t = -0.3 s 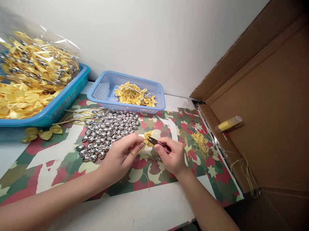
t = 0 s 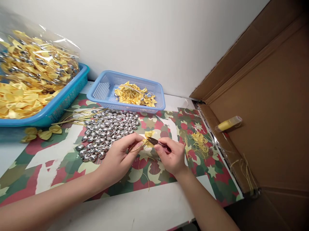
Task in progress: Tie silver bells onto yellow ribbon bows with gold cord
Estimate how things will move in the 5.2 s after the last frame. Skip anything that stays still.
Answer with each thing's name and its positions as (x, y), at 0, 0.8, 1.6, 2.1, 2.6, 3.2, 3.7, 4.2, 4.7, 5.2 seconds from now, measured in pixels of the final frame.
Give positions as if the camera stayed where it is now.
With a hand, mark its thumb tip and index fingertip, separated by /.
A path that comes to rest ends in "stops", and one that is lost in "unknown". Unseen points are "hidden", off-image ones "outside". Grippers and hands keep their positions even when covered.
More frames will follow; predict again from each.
pink thread snips: (159, 144) (160, 143) (166, 136) (167, 139) stops
yellow ribbon bow: (148, 139) (148, 139) (144, 141) (146, 154) (148, 151) (147, 150) (146, 138) hidden hidden hidden
left hand: (143, 144)/(145, 149) (142, 143)/(143, 148) (139, 139)/(138, 149) (144, 151)/(138, 161) (141, 150)/(136, 157) (140, 148)/(137, 158) (141, 133)/(135, 143) (153, 81)/(148, 80) (120, 166)/(122, 171) (125, 173)/(127, 177)
right hand: (156, 145)/(156, 147) (157, 144)/(158, 147) (162, 135)/(164, 134) (152, 149)/(155, 158) (155, 150)/(157, 159) (152, 147)/(152, 157) (149, 144)/(149, 152) (150, 144)/(150, 150) (152, 156)/(155, 157) (148, 183)/(156, 185)

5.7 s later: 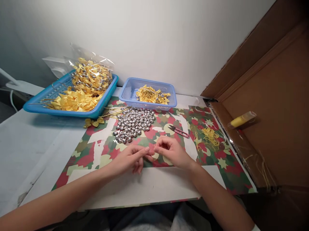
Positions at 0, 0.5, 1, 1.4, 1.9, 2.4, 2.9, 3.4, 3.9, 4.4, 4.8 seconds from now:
pink thread snips: (179, 132) (179, 132) (177, 129) (172, 129) (151, 140) (152, 140) (152, 140) (151, 141) (151, 140) (161, 132) (159, 137)
needle with yellow thread: (152, 151) (153, 153) (147, 147) (141, 143) (137, 161) (137, 161) (137, 161) (137, 162) (137, 162) (142, 142) (148, 168)
left hand: (151, 149)/(153, 161) (155, 157)/(161, 142) (147, 142)/(144, 150) (142, 138)/(141, 143) (145, 138)/(143, 144) (146, 138)/(144, 145) (145, 138)/(143, 146) (145, 138)/(143, 145) (146, 139)/(145, 145) (144, 138)/(143, 145) (149, 168)/(149, 171)
right hand: (152, 147)/(157, 152) (152, 154)/(157, 158) (172, 130)/(174, 130) (170, 130)/(173, 132) (155, 141)/(154, 144) (154, 141)/(154, 145) (155, 140)/(155, 144) (154, 142)/(154, 144) (154, 141)/(155, 144) (161, 134)/(163, 135) (148, 150)/(141, 166)

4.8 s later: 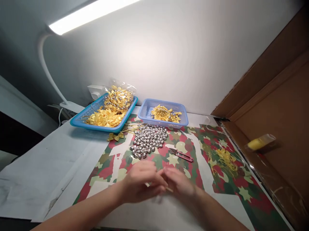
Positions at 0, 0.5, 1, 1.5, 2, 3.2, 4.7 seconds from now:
yellow ribbon bow: (119, 137) (119, 137) (121, 135) (123, 144) (153, 160) (160, 165) (161, 166)
needle with yellow thread: (165, 186) (167, 180) (178, 168) (177, 168) (166, 165) (162, 169) (163, 169)
left hand: (165, 186)/(165, 190) (175, 218)/(164, 214) (120, 135)/(121, 136) (124, 145)/(120, 143) (154, 163)/(155, 158) (160, 168)/(160, 159) (160, 169)/(161, 158)
right hand: (164, 167)/(156, 184) (169, 160)/(166, 163) (183, 151)/(182, 155) (179, 154)/(178, 156) (167, 162)/(168, 166) (164, 170)/(162, 173) (165, 171)/(162, 173)

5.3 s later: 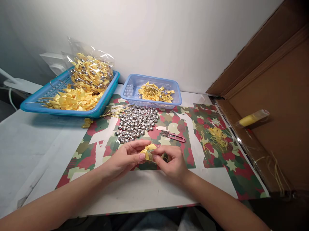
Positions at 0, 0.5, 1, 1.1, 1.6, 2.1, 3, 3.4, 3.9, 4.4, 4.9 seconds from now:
needle with yellow thread: (152, 154) (152, 154) (152, 154) (152, 154) hidden hidden hidden (180, 139) (168, 152) (156, 151) (151, 151)
left hand: (148, 156)/(150, 143) (148, 155)/(150, 144) (149, 157)/(153, 146) (150, 157)/(154, 147) (150, 156)/(153, 144) (151, 154)/(154, 142) (155, 159)/(160, 149) (149, 155)/(162, 149) (145, 149)/(154, 144) (140, 136)/(138, 133) (145, 136)/(146, 138)
right hand: (154, 155)/(152, 158) (154, 155)/(151, 158) (151, 155)/(152, 160) (151, 155)/(151, 160) (152, 151)/(151, 155) (151, 153)/(150, 157) (151, 154)/(148, 155) (193, 135)/(191, 137) (179, 142)/(176, 144) (161, 144)/(158, 143) (151, 149)/(152, 153)

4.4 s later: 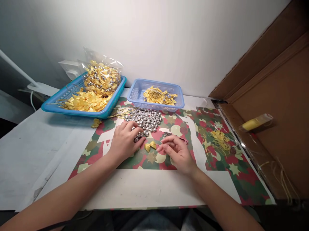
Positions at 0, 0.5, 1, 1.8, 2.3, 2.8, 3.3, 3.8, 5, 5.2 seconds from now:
yellow ribbon bow: (151, 146) (151, 146) (151, 146) (151, 146) (154, 146) (154, 147) (155, 148) (156, 149) stops
small silver bell: hidden (150, 135) (153, 142) (154, 150) (159, 160) (162, 154) hidden hidden hidden hidden
left hand: (144, 137)/(142, 133) (149, 136)/(150, 138) (151, 142)/(153, 141) (155, 148)/(155, 150) (151, 145)/(155, 144) (151, 148)/(149, 149) (156, 151)/(151, 150) (155, 151)/(151, 152) (152, 152)/(149, 159) (153, 153)/(149, 159)
right hand: (164, 144)/(161, 143) (155, 149)/(155, 153) (154, 149)/(154, 152) (153, 151)/(151, 152) (155, 150)/(153, 154) (163, 147)/(164, 156) (159, 151)/(164, 159) stops

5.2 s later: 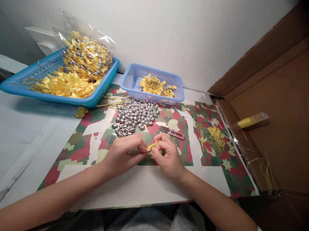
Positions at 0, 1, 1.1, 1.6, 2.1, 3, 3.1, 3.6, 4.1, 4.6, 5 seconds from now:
yellow ribbon bow: (152, 147) (151, 147) (151, 147) (150, 143) (150, 144) (155, 146) (154, 147) (151, 141) (151, 140) (147, 140) (151, 152)
small silver bell: hidden hidden hidden (154, 154) (153, 155) (153, 148) (153, 147) (152, 143) (152, 142) (148, 143) hidden
needle with yellow thread: hidden hidden hidden hidden hidden (180, 140) (180, 138) (174, 138) (170, 139) (165, 139) (171, 130)
left hand: (148, 149)/(144, 156) (148, 150)/(143, 159) (148, 150)/(143, 161) (143, 147)/(140, 152) (145, 147)/(143, 155) (148, 145)/(148, 153) (150, 147)/(150, 151) (153, 145)/(149, 145) (152, 140)/(149, 141) (151, 143)/(147, 140) (145, 152)/(149, 159)
right hand: (154, 149)/(160, 158) (154, 148)/(156, 158) (154, 148)/(156, 158) (146, 158)/(148, 153) (155, 142)/(153, 141) (204, 123)/(200, 128) (201, 125)/(195, 130) (152, 147)/(155, 147) (154, 143)/(161, 154) (176, 133)/(171, 133) (182, 121)/(181, 121)

